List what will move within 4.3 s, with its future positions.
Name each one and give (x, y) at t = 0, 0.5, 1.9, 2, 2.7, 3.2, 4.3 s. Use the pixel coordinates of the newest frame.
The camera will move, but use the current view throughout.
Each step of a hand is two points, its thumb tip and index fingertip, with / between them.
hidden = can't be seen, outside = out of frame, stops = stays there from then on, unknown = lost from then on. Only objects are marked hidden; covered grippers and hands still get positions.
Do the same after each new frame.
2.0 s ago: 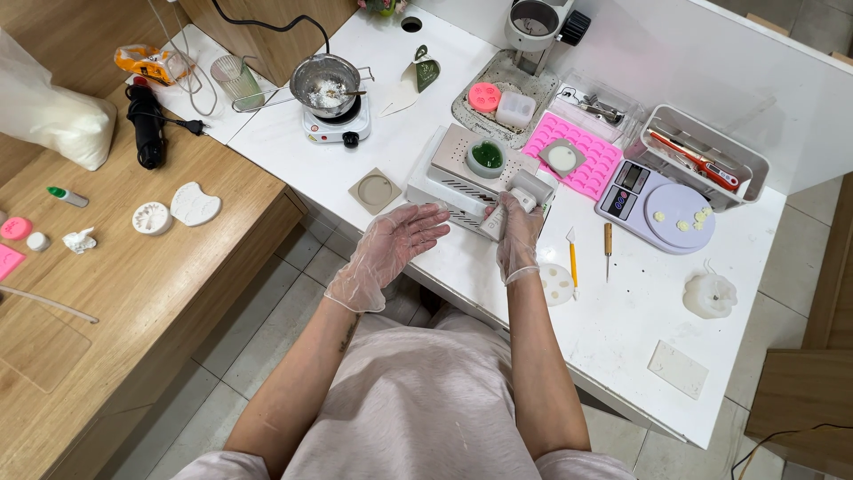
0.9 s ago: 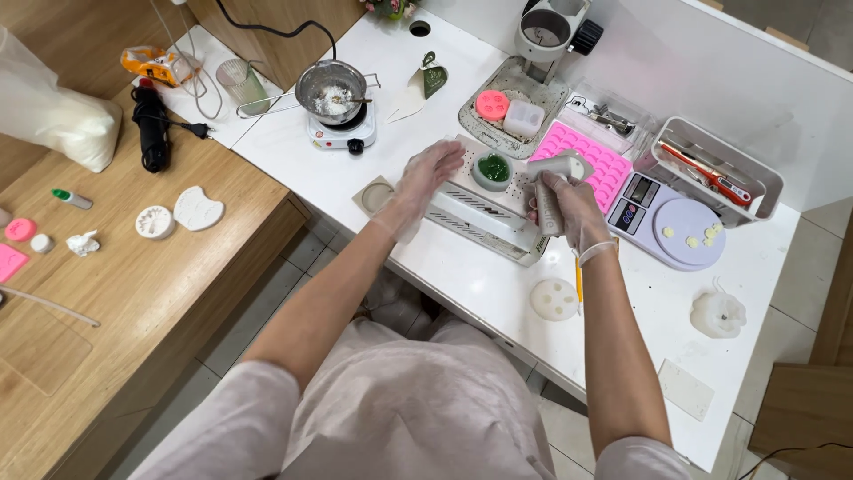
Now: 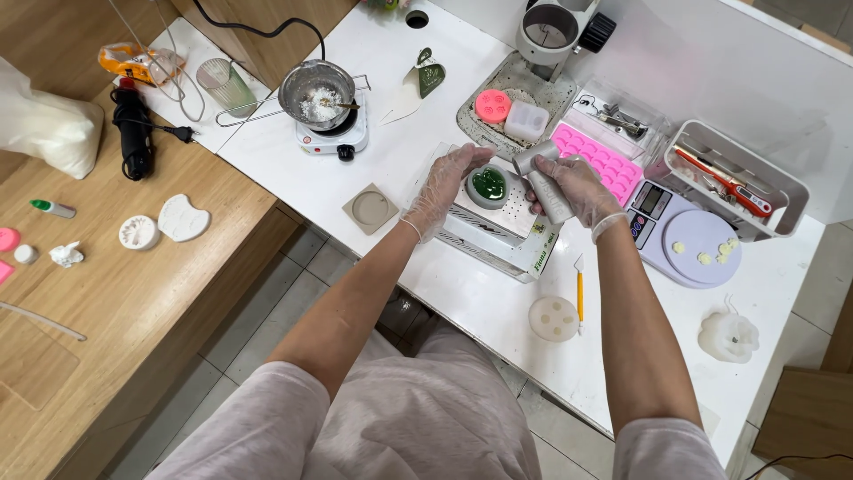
grey handheld mini blower fan: (544, 180) (544, 182) (533, 228) (533, 226) (537, 229) (508, 245) (511, 244)
right hand: (533, 156)/(533, 170) (527, 159)/(529, 176) (534, 215)/(535, 221) (535, 214)/(535, 221) (541, 219)/(543, 225) (510, 238)/(514, 243) (513, 237)/(518, 243)

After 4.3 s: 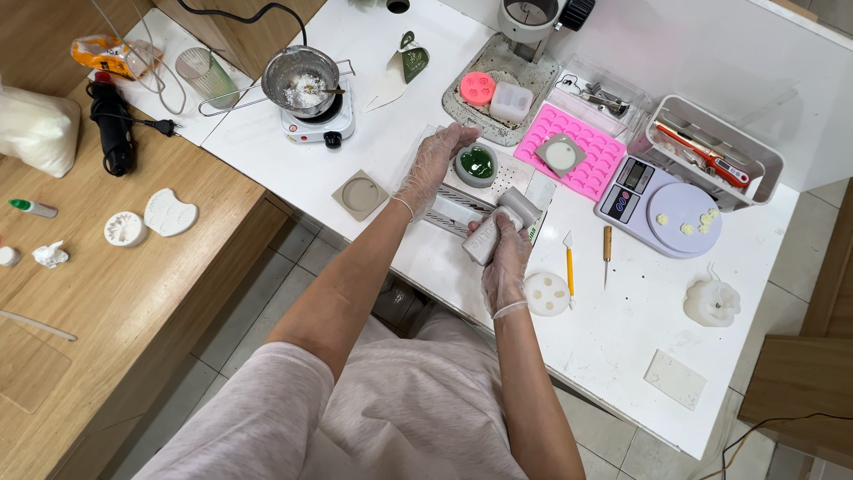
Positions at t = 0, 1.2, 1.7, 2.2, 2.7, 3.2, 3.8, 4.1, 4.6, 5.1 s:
grey handheld mini blower fan: (501, 220) (503, 218) (512, 213) (526, 188) (522, 171) (522, 172) (523, 151) (536, 153) (679, 265) (645, 276)
left hand: (454, 124)/(479, 131) (454, 123)/(479, 130) (455, 124)/(480, 131) (455, 124)/(481, 131) (455, 127)/(480, 133) (455, 124)/(481, 131) (455, 125)/(481, 131) (455, 125)/(480, 131) (411, 81)/(448, 92) (367, 98)/(415, 105)
right hand: (503, 212)/(508, 218) (502, 209)/(508, 214) (510, 204)/(514, 212) (508, 189)/(522, 191) (516, 166)/(525, 165) (518, 167)/(524, 165) (515, 161)/(529, 141) (520, 167)/(543, 143) (668, 253)/(685, 249) (649, 271)/(635, 255)

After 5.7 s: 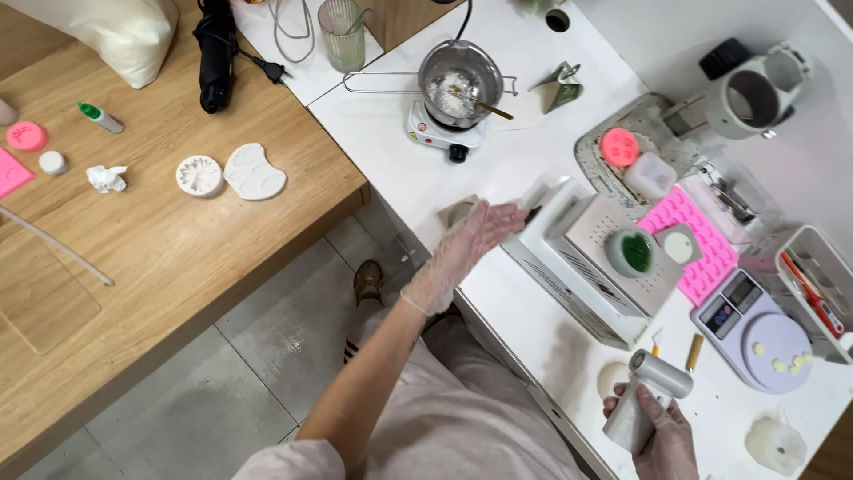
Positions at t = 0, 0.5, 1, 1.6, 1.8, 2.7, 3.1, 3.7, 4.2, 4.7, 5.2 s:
grey handheld mini blower fan: (648, 397) (582, 381) (572, 385) (573, 372) (559, 332) (561, 259) (558, 258) (571, 258) stops
left hand: (481, 201)/(517, 206) (463, 204)/(498, 212) (488, 210)/(515, 218) (519, 237)/(536, 240) (550, 273)/(548, 277) (596, 246)/(563, 238) (594, 241)/(565, 234) (629, 242)/(578, 228) (622, 248)/(580, 230) (609, 249)/(579, 239) (618, 251)/(583, 243)
right hand: (642, 392)/(643, 380) (573, 378)/(579, 371) (561, 384)/(568, 380) (552, 394)/(562, 370) (542, 350)/(564, 324) (535, 293)/(567, 256) (533, 288)/(565, 254) (539, 283)/(573, 255) (540, 281)/(576, 255) stops

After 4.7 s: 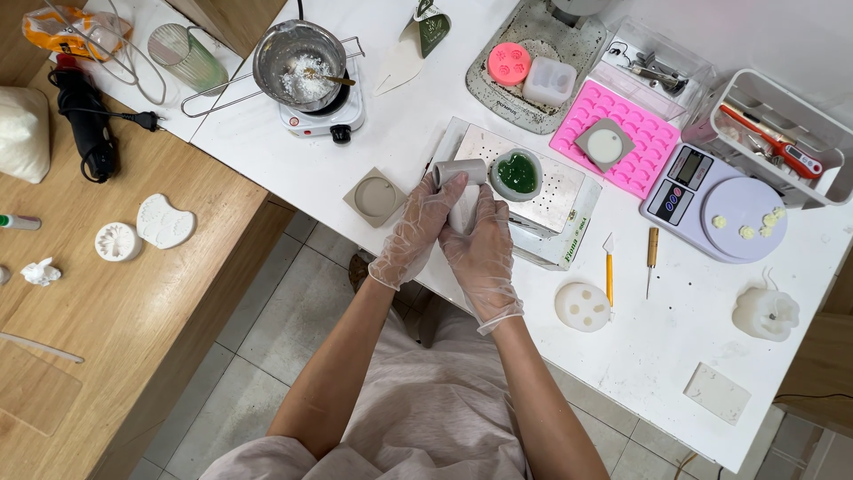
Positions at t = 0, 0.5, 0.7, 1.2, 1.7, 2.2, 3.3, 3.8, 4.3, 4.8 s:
grey handheld mini blower fan: (462, 193) (465, 193) (464, 194) (466, 195) (466, 195) (467, 196) (464, 187) (462, 192) (462, 189) (454, 175)
left hand: (475, 174)/(465, 169) (481, 173)/(468, 173) (485, 174)/(472, 172) (486, 176)/(469, 171) (489, 178)/(462, 170) (487, 177)/(468, 170) (472, 157)/(459, 151) (476, 164)/(461, 153) (482, 161)/(465, 156) (472, 146)/(454, 144)
right hand: (443, 223)/(479, 184) (443, 223)/(481, 185) (443, 223)/(482, 185) (446, 229)/(482, 189) (447, 230)/(481, 191) (449, 232)/(485, 190) (475, 283)/(485, 255) stops

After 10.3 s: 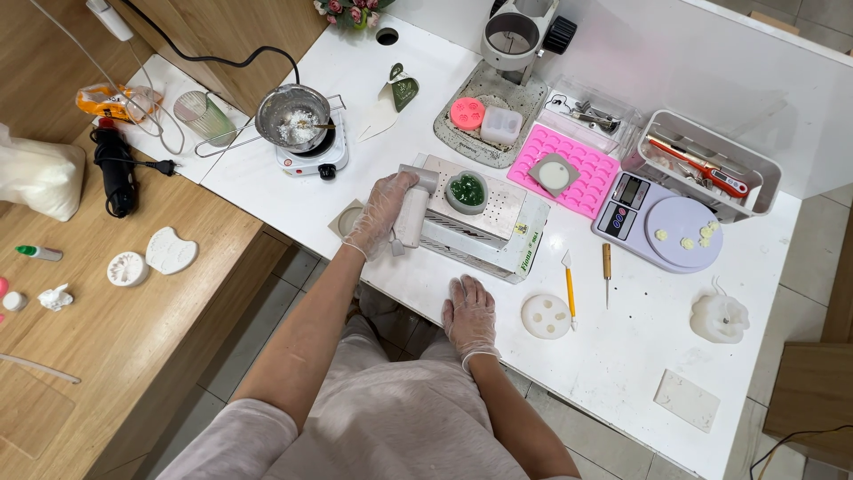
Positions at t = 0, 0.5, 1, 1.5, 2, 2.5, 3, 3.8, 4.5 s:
grey handheld mini blower fan: (413, 204) (416, 191) (419, 189) (420, 191) (419, 191) (400, 187) (408, 174) (419, 171) (419, 171)
left hand: (422, 176)/(420, 183) (432, 164)/(426, 181) (437, 164)/(432, 178) (432, 165)/(431, 177) (433, 165)/(432, 179) (416, 158)/(414, 169) (432, 144)/(424, 154) (443, 151)/(435, 159) (437, 152)/(430, 162)

